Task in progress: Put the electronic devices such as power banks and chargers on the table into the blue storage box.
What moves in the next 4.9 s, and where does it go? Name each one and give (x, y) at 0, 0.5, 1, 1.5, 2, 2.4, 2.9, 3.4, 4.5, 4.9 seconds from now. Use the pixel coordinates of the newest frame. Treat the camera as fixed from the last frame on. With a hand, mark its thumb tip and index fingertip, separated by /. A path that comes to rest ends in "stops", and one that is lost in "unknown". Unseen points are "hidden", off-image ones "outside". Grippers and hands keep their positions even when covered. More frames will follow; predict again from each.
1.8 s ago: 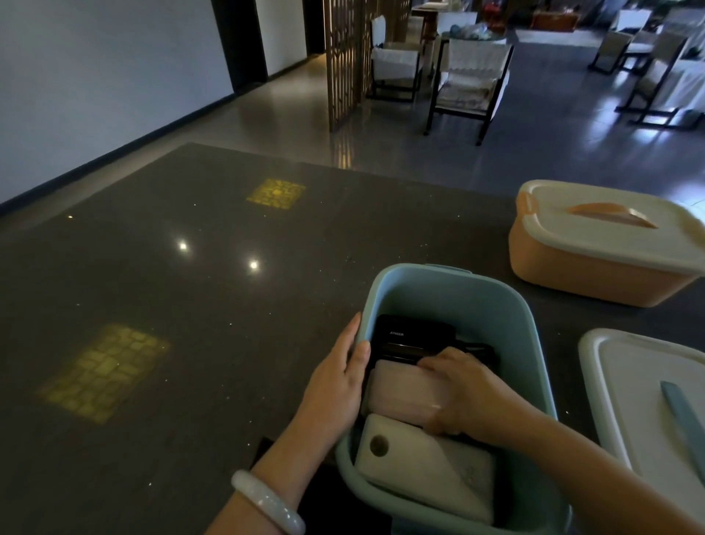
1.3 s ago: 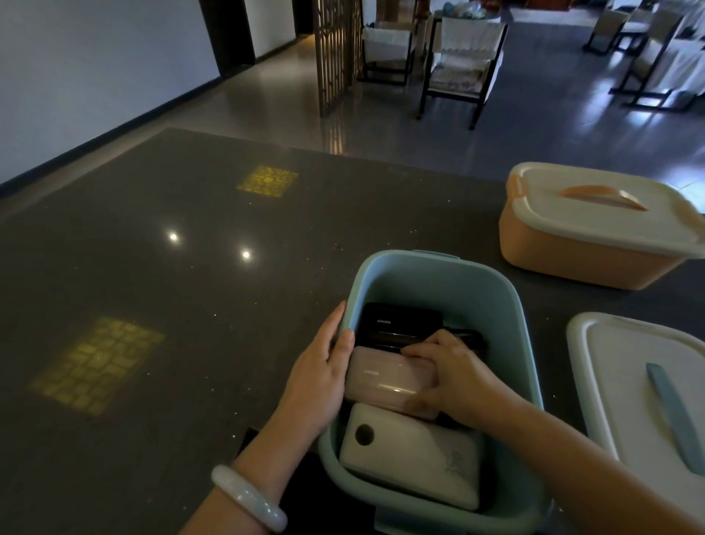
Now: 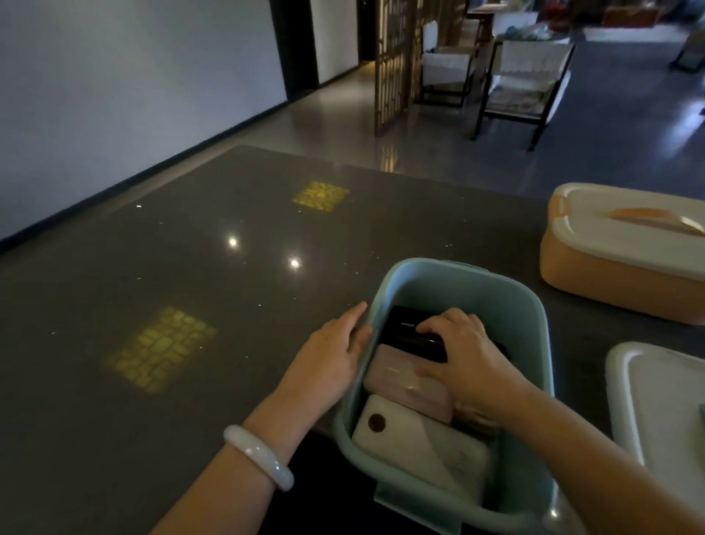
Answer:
glossy black power bank with cable: hidden outside outside outside outside outside outside outside (302, 321) (448, 310)
matte black power bank with white label: hidden outside outside outside outside outside outside outside (227, 358) (356, 331)
left hand: (371, 324)/(367, 296) (145, 429)/(122, 369) outside outside outside outside outside outside (244, 370)/(190, 324) (383, 346)/(329, 283)
right hand: (412, 363)/(410, 319) (186, 389)/(184, 339) outside outside outside outside outside outside (296, 368)/(320, 298) (439, 346)/(461, 290)

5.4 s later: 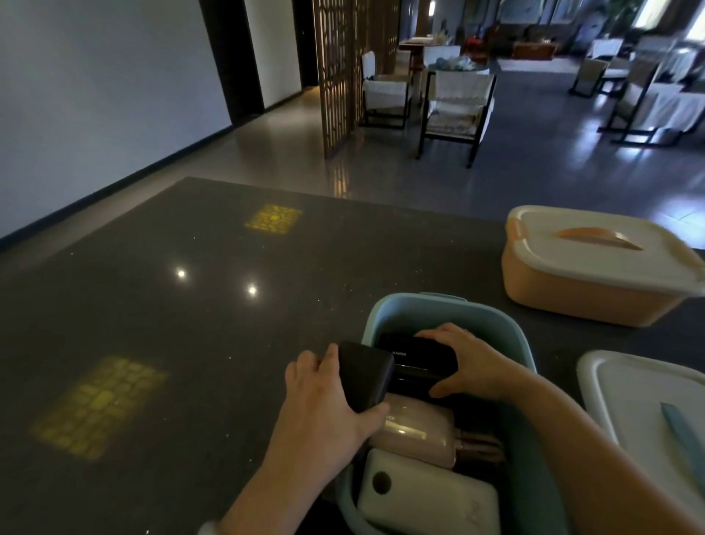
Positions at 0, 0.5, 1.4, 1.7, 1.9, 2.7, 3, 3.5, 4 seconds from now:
matte black power bank with white label: (362, 376) (365, 375) (389, 338) (413, 350) (420, 353) (422, 383) (410, 405) stops
left hand: (390, 398)/(332, 326) (392, 400)/(335, 324) (418, 352)/(359, 287) (399, 315)/(395, 301) (404, 326)/(400, 312) (374, 356)/(367, 325) stops
right hand: (428, 393)/(414, 331) (424, 390)/(413, 327) (404, 335)/(383, 341) (430, 319)/(406, 330) (425, 319)/(412, 332) (420, 427)/(414, 343) (411, 451)/(405, 362) (406, 457)/(406, 368) (404, 451)/(399, 366)

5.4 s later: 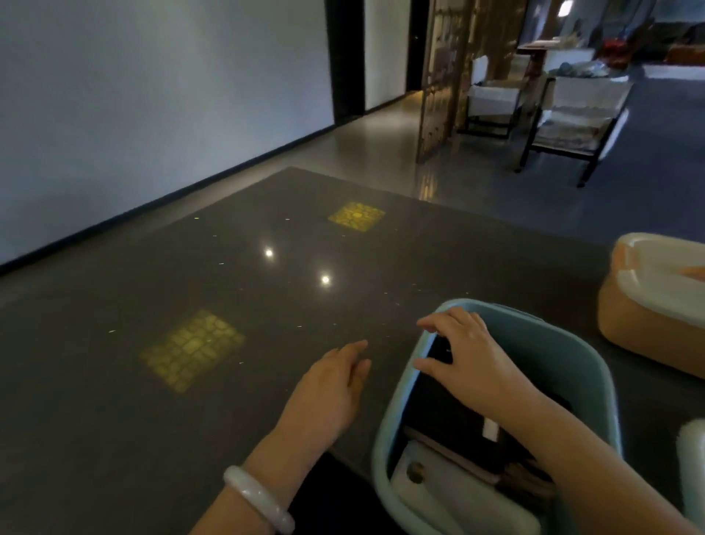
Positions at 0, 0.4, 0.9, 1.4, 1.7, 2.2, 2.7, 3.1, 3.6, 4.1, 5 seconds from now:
white power bank with built-in cables: hidden hidden hidden hidden outside outside outside outside outside outside (422, 372)
black power bank with white outline: hidden hidden hidden hidden hidden hidden hidden hidden hidden outside (324, 412)
left hand: (368, 358)/(366, 334) (139, 479)/(127, 435) outside unknown
right hand: (408, 358)/(410, 317) (216, 424)/(197, 380) outside outside outside outside unknown

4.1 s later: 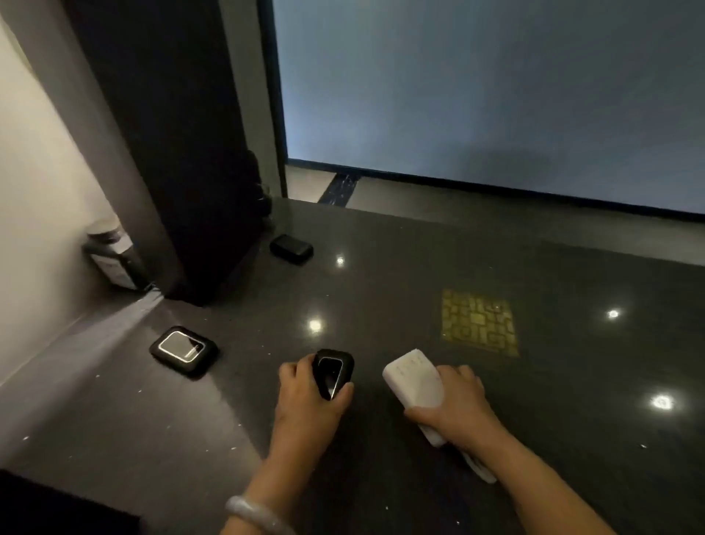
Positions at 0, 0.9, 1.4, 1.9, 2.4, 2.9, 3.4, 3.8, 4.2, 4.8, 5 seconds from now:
black power bank with white outline: (332, 374) outside hidden hidden hidden hidden hidden hidden hidden hidden hidden
left hand: (351, 382)/(317, 350) outside unknown

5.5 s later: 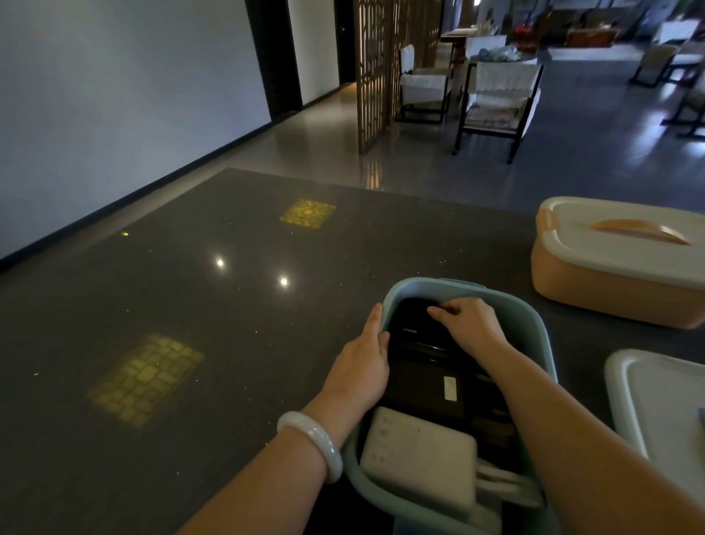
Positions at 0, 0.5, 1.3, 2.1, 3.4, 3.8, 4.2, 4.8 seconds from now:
left hand: (389, 330)/(380, 298) (388, 329)/(379, 299) (184, 456)/(190, 450) outside unknown
right hand: (431, 306)/(432, 309) (434, 310)/(437, 306) (240, 365)/(233, 351) outside outside outside outside outside

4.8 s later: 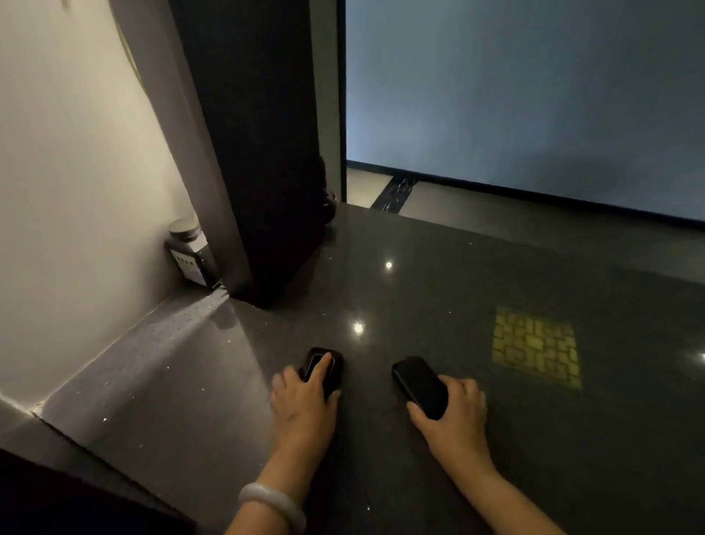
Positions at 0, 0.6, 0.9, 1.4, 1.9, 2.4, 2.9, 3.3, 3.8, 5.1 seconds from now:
black power bank with white outline: (322, 372) outside hidden hidden hidden hidden hidden hidden hidden hidden
left hand: (339, 384)/(322, 343) outside unknown
right hand: (407, 402)/(436, 374) outside unknown

